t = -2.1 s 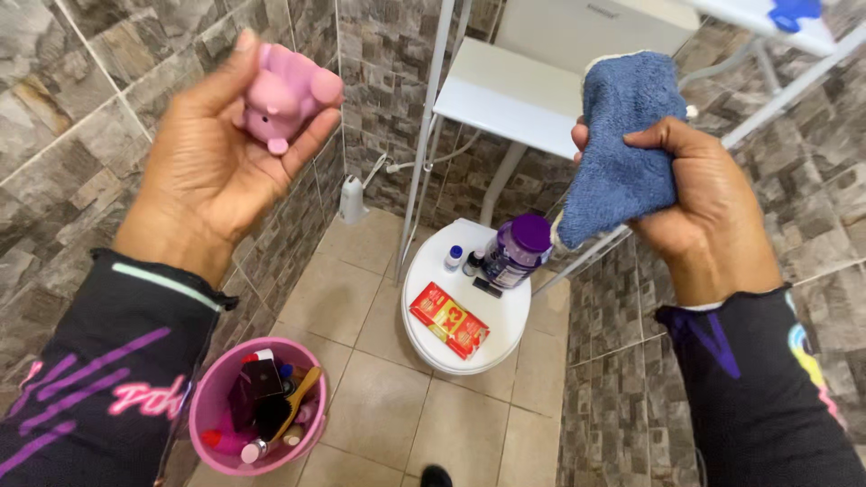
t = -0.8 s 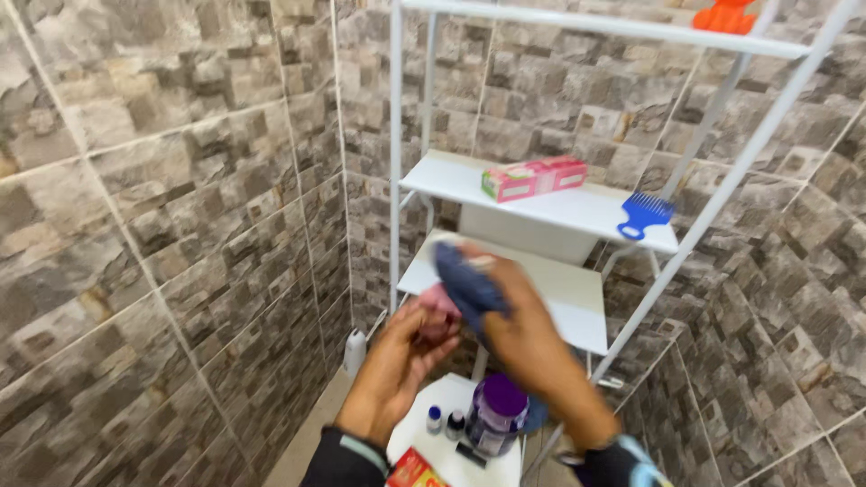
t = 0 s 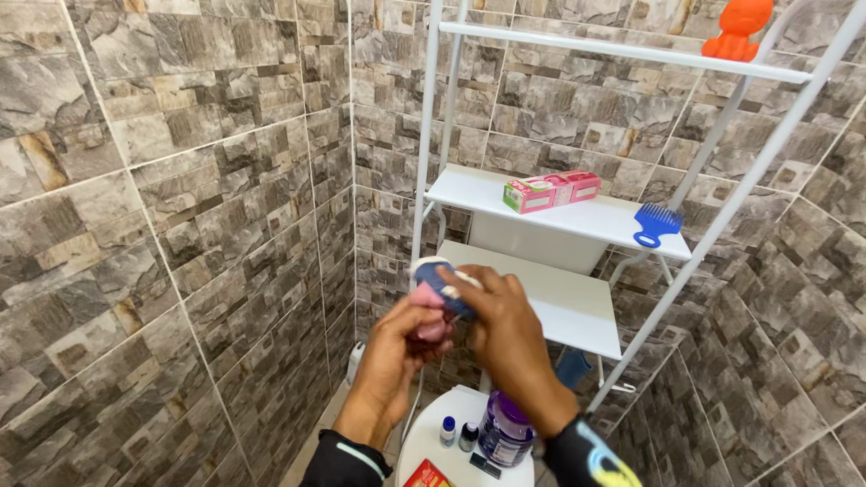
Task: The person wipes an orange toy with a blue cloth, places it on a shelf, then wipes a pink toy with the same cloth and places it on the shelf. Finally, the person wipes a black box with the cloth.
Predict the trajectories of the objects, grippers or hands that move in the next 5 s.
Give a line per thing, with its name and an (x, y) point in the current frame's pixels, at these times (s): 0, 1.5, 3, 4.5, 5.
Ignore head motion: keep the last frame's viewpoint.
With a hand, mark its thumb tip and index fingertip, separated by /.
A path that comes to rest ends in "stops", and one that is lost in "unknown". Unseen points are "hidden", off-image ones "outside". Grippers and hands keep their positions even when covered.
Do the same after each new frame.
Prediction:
pink animal toy: (429, 306) (397, 297) (432, 346) (420, 334) (430, 330)
blue cloth: (445, 285) (423, 318) (466, 335) (450, 342) (469, 369)
left hand: (427, 310)/(439, 301) (413, 299)/(403, 284) (442, 341)/(425, 311) (397, 319)/(433, 312) (427, 324)/(446, 324)
right hand: (485, 319)/(442, 270) (432, 345)/(421, 310) (459, 365)/(463, 330) (433, 340)/(441, 321) (438, 336)/(440, 333)

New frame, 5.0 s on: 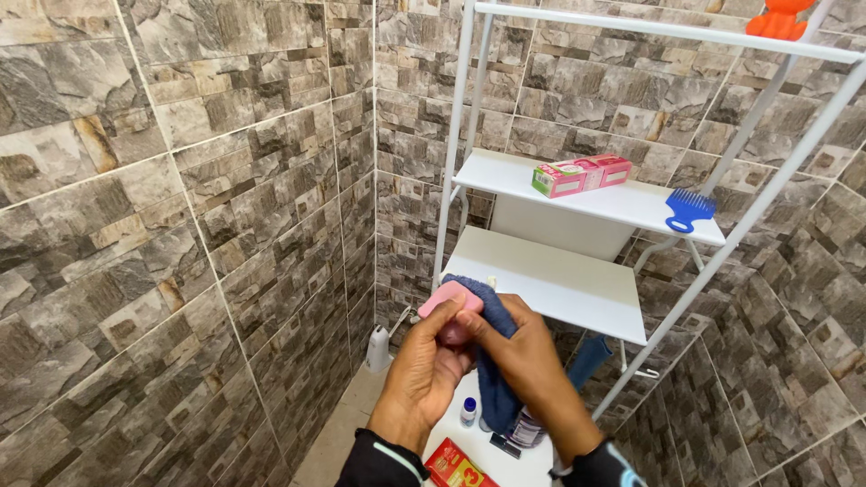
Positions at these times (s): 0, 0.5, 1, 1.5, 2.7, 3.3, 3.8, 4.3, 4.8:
pink animal toy: (451, 307) (478, 290) (477, 300) (475, 305) (473, 312) (457, 320) (436, 325) (437, 340) (439, 330)
blue cloth: (492, 345) (497, 370) (511, 364) (512, 372) (500, 362) (506, 314) (455, 325) (456, 321) (433, 325)
left hand: (449, 301)/(466, 302) (490, 295)/(477, 262) (491, 337)/(486, 268) (478, 338)/(467, 260) (453, 289)/(471, 271) (473, 351)/(456, 285) (473, 336)/(458, 291) (426, 302)/(446, 306) (395, 299)/(429, 281)
right hand: (463, 313)/(463, 310) (503, 289)/(478, 301) (508, 291)/(492, 303) (490, 310)/(482, 305) (488, 321)/(482, 306) (506, 328)/(492, 287) (471, 344)/(439, 300) (477, 351)/(444, 296) (452, 361)/(418, 315)

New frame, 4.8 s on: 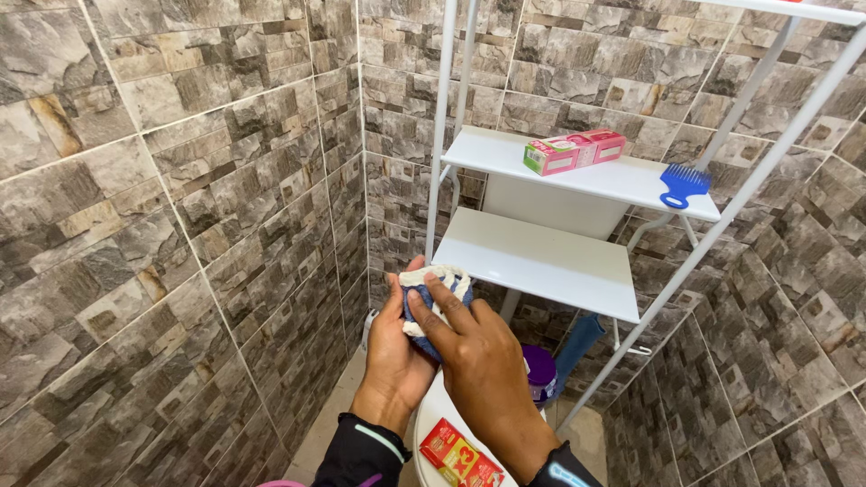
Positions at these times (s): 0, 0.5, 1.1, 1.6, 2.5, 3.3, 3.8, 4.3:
pink animal toy: (437, 311) (439, 300) (454, 309) (418, 299) (453, 290) (503, 285) (505, 307) (508, 328)
blue cloth: (430, 306) (474, 302) (488, 303) (468, 304) (474, 284) (531, 330) (483, 289) (537, 375)
left hand: (390, 280)/(425, 261) (408, 274)/(459, 274) (432, 281)/(469, 316) (380, 278)/(442, 281) (439, 279)/(446, 260) (515, 315)/(528, 259) (549, 335)/(582, 266) (536, 370)/(519, 264)
right hand: (450, 342)/(414, 297) (461, 315)/(462, 270) (480, 310)/(465, 283) (480, 324)/(453, 293) (448, 309)/(469, 254) (524, 278)/(504, 275) (533, 294)/(506, 291) (532, 302)/(509, 305)

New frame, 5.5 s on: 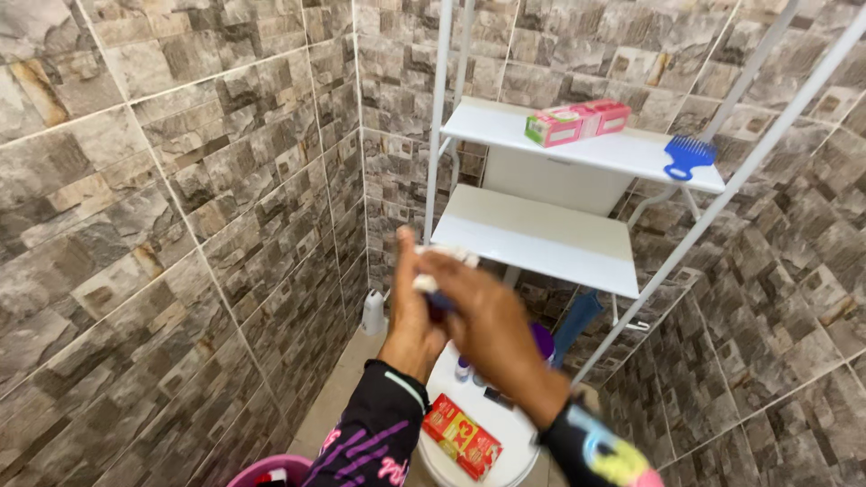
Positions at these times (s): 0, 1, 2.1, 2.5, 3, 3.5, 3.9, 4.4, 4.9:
pink animal toy: hidden (400, 270) (285, 289) (292, 275) (323, 210) (348, 156) (350, 156) (353, 164) (349, 200)
blue cloth: (438, 284) (441, 313) (277, 282) (296, 273) (296, 241) (365, 213) (355, 215) (353, 186) (310, 218)
left hand: (399, 229)/(445, 245) (367, 242)/(393, 251) (317, 279)/(313, 268) (322, 283)/(320, 269) (344, 232)/(342, 227) (358, 180)/(341, 164) (359, 178)/(347, 170) (375, 182)/(367, 174) (345, 197)/(341, 189)
right hand: (442, 303)/(418, 259) (427, 289)/(425, 250) (323, 302)/(265, 263) (320, 295)/(271, 257) (338, 258)/(285, 226) (361, 204)/(343, 189) (361, 218)/(330, 186) (371, 200)/(332, 174) (337, 226)/(301, 211)

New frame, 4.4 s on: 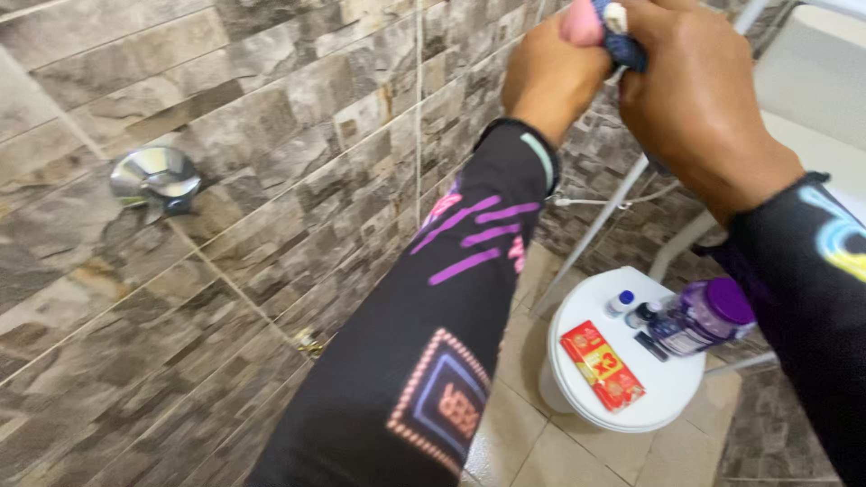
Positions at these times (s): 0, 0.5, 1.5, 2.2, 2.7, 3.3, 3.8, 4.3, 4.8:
pink animal toy: (582, 23) (574, 69) (555, 180) (572, 199) (582, 209) (574, 213) (572, 212) (570, 212) (615, 221)
blue cloth: (621, 38) (560, 72) (629, 177) (589, 197) (687, 201) (687, 247) (603, 218) (692, 271) (679, 225)
left hand: (605, 52)/(591, 41) (561, 67)/(557, 56) (523, 108)/(577, 136) (532, 175)/(568, 185) (569, 172)/(576, 185) (548, 165)/(577, 170) (558, 166)/(577, 165) (537, 155)/(585, 176) (608, 168)/(606, 179)
right hand: (638, 62)/(599, 15) (587, 91)/(557, 59) (634, 182)/(624, 106) (605, 246)/(579, 172) (693, 208)/(666, 151) (693, 233)/(658, 175) (620, 253)/(600, 207) (696, 211)/(682, 190) (660, 215)/(676, 202)

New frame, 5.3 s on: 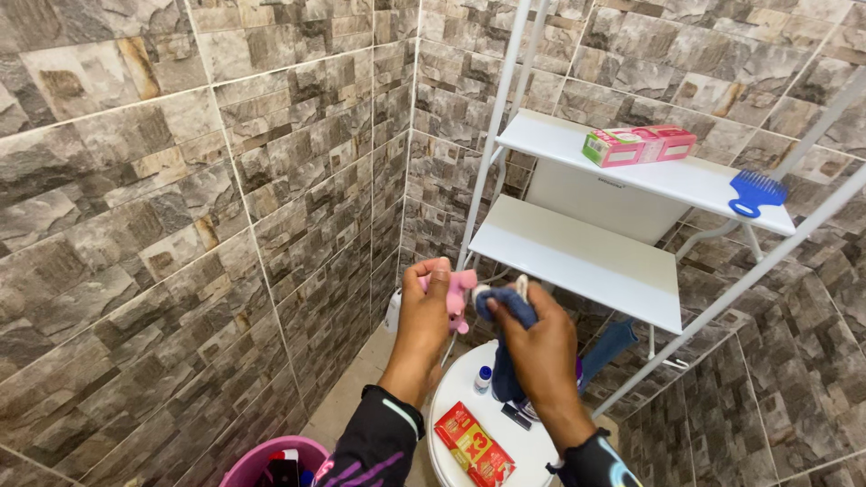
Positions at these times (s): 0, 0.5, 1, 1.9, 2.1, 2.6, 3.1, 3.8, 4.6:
pink animal toy: (455, 298) (440, 317) (434, 308) (441, 307) (428, 297) (435, 299) (454, 308) (447, 307) (463, 316)
blue cloth: (505, 318) (466, 310) (458, 316) (474, 308) (457, 307) (454, 323) (485, 298) (481, 307) (499, 307)
left hand: (442, 263)/(446, 266) (436, 286)/(436, 289) (422, 274)/(440, 282) (430, 270)/(459, 281) (414, 275)/(440, 280) (426, 289)/(437, 291) (424, 266)/(465, 285) (421, 272)/(461, 291) (457, 278)/(472, 291)
right hand: (488, 304)/(498, 302) (464, 320)/(478, 301) (451, 325)/(460, 303) (467, 300)/(465, 278) (455, 313)/(457, 292) (460, 331)/(458, 308) (480, 302)/(472, 278) (480, 318)/(468, 291) (499, 312)/(498, 287)

